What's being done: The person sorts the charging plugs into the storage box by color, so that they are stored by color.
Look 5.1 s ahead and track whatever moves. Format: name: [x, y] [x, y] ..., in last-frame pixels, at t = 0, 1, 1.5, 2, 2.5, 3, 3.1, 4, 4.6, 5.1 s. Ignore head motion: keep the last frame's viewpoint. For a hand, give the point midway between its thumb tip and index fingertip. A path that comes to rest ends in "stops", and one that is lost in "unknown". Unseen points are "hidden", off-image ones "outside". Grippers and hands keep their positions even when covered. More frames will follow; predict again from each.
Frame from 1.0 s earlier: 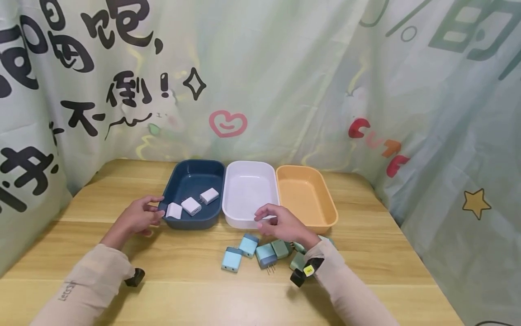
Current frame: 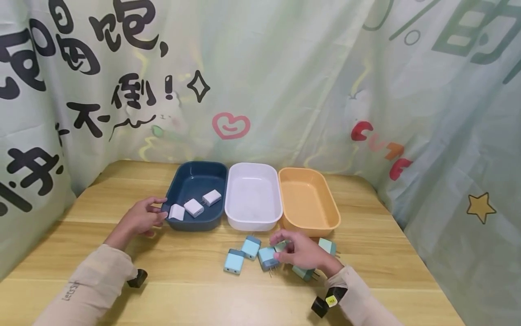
blue charging plug: [268, 258] [268, 258] [267, 259] [268, 254] [271, 245] [269, 235] [269, 233] [264, 217] [260, 210] [258, 204]
right hand: [275, 251] [273, 259] [272, 260] [272, 255] [275, 247] [273, 240] [273, 238] [267, 220] [264, 212] [261, 206]

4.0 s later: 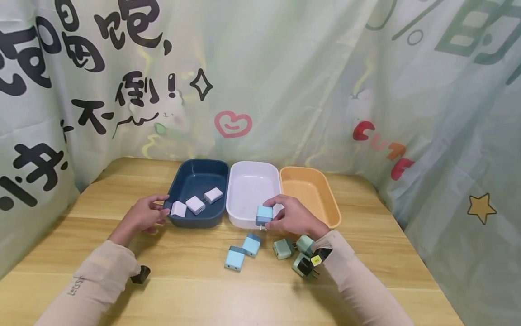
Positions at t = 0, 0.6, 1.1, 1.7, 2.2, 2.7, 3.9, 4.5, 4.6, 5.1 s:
blue charging plug: [265, 215] [261, 208] [260, 202] [258, 198] [256, 195] [254, 191] [250, 190] [247, 196] stops
right hand: [268, 218] [265, 210] [263, 204] [262, 199] [259, 194] [258, 192] [254, 190] [255, 187] [255, 188] [260, 195]

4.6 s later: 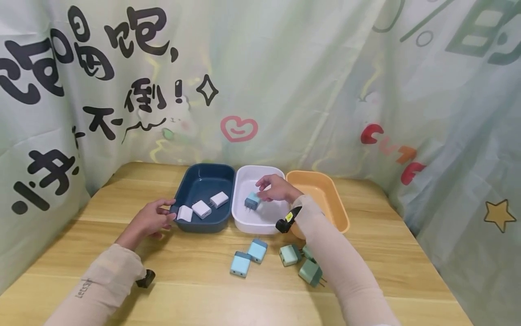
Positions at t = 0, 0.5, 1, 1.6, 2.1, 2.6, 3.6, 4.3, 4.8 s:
blue charging plug: [257, 250] [257, 250] [257, 250] [257, 250] [257, 250] [257, 249] [261, 249] [262, 241] [263, 225]
right hand: [261, 192] [266, 199] [271, 217] [272, 243] [264, 250] [259, 252] [263, 251] [265, 243] [266, 228]

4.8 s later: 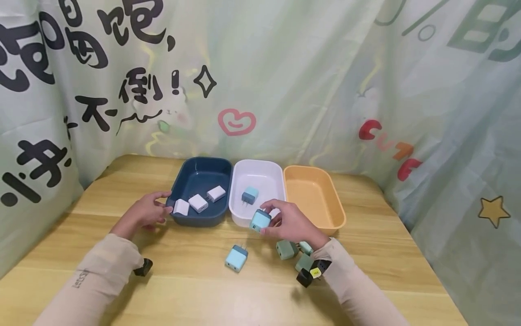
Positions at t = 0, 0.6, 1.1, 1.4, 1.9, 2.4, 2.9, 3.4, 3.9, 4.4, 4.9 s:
blue charging plug: [260, 220] [259, 207] [258, 203] [258, 199] [257, 191] [257, 187] stops
right hand: [264, 223] [263, 209] [263, 204] [263, 199] [261, 192] [262, 188] [261, 185] [261, 182] [262, 181] [265, 178] [264, 189]

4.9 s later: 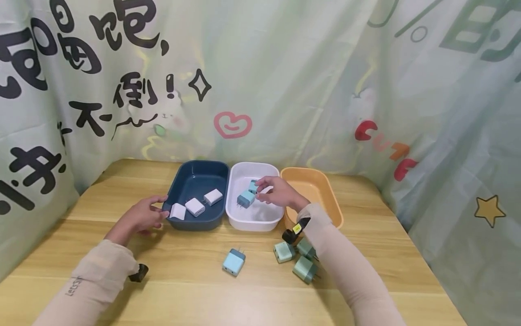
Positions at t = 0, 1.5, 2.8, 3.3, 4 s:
blue charging plug: [234, 262] [234, 262] [234, 249] [238, 231] [240, 213]
right hand: [260, 192] [242, 257] [242, 251] [246, 234] [249, 215]

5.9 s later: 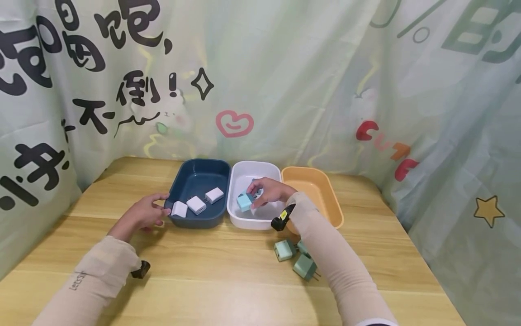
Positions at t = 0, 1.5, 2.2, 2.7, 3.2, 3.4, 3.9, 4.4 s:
blue charging plug: [245, 201] [248, 213] stops
right hand: [253, 202] [278, 203] [302, 218] [327, 229] [341, 241] [340, 246] [334, 254] [336, 251]

